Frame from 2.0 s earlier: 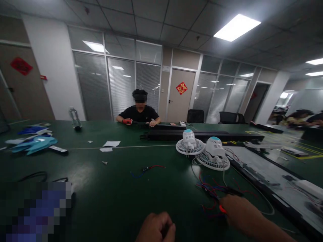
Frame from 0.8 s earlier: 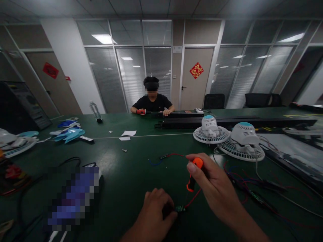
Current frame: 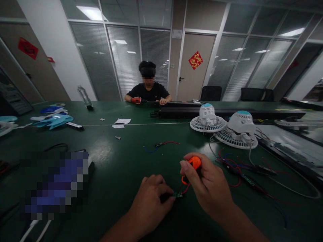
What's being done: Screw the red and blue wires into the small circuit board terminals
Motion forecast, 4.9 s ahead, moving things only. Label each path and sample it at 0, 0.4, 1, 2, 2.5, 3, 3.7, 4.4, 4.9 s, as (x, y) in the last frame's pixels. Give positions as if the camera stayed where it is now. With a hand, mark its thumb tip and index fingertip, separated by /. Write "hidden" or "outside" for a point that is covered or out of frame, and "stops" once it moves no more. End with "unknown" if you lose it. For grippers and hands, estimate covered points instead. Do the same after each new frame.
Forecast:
orange and black screwdriver: (190, 171) (189, 171) (191, 172) (192, 173) (188, 181) (188, 175) (189, 174) (182, 172) (180, 172)
small green circuit board with red and blue wires: (178, 195) (178, 196) (178, 196) (179, 197) (180, 199) (182, 201) (185, 201) (180, 198) (179, 197)
right hand: (149, 161)/(148, 160) (148, 162)/(148, 161) (149, 163)/(148, 161) (148, 164)/(149, 163) (138, 173)/(142, 171) (134, 154)/(144, 165) (140, 161)/(143, 152) (136, 159)/(140, 153) (135, 156)/(142, 160)

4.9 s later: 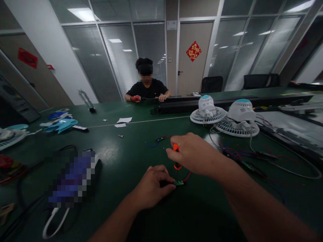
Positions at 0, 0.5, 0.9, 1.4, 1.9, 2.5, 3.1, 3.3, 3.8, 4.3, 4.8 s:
right hand: (134, 148)/(141, 151) (138, 152)/(140, 156) (138, 155)/(140, 158) (130, 149)/(148, 158) (140, 153)/(148, 159) (139, 156)/(145, 158) (141, 159)/(147, 163) (141, 158)/(148, 161) (131, 152)/(145, 158) (138, 154)/(141, 158) (139, 157)/(141, 159)

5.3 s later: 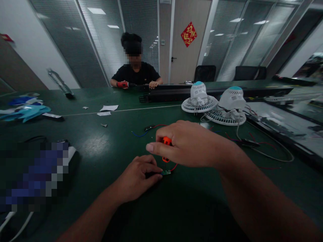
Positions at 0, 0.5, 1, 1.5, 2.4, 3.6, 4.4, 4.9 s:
right hand: (115, 145)/(130, 151) (122, 142)/(129, 150) (125, 146)/(127, 149) (122, 143)/(128, 148) (124, 143)/(125, 145) (123, 142)/(127, 149) (114, 141)/(126, 151) (125, 141)/(127, 151)

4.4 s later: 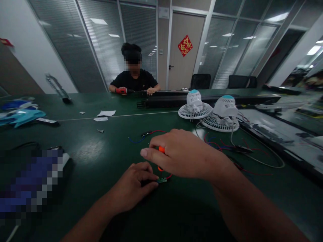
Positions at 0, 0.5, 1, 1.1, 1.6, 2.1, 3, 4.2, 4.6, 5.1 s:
right hand: (111, 149)/(122, 159) (121, 149)/(124, 158) (123, 152)/(120, 153) (123, 151)/(120, 152) (113, 147)/(123, 155) (121, 148)/(122, 154) (107, 140)/(123, 151) (106, 146)/(125, 157) (119, 145)/(125, 153) (119, 149)/(122, 153)

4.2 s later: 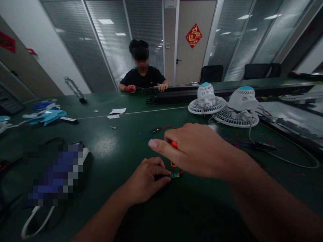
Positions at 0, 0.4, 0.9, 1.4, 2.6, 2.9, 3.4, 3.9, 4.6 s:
right hand: (119, 141)/(138, 152) (132, 140)/(137, 149) (132, 145)/(135, 149) (132, 143)/(136, 151) (135, 145)/(132, 147) (135, 146)/(133, 143) (123, 143)/(135, 151) (134, 145)/(133, 147) (134, 148)/(133, 145)

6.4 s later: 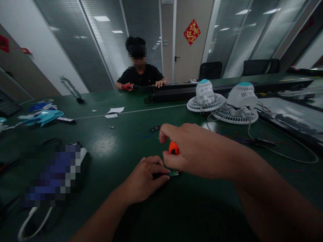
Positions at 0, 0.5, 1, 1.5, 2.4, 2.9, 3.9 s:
right hand: (135, 152)/(130, 143) (134, 151)/(136, 149) (120, 142)/(136, 153) (134, 147)/(134, 147) (134, 148)/(134, 143) (135, 150)/(134, 143) (117, 153)/(131, 147)

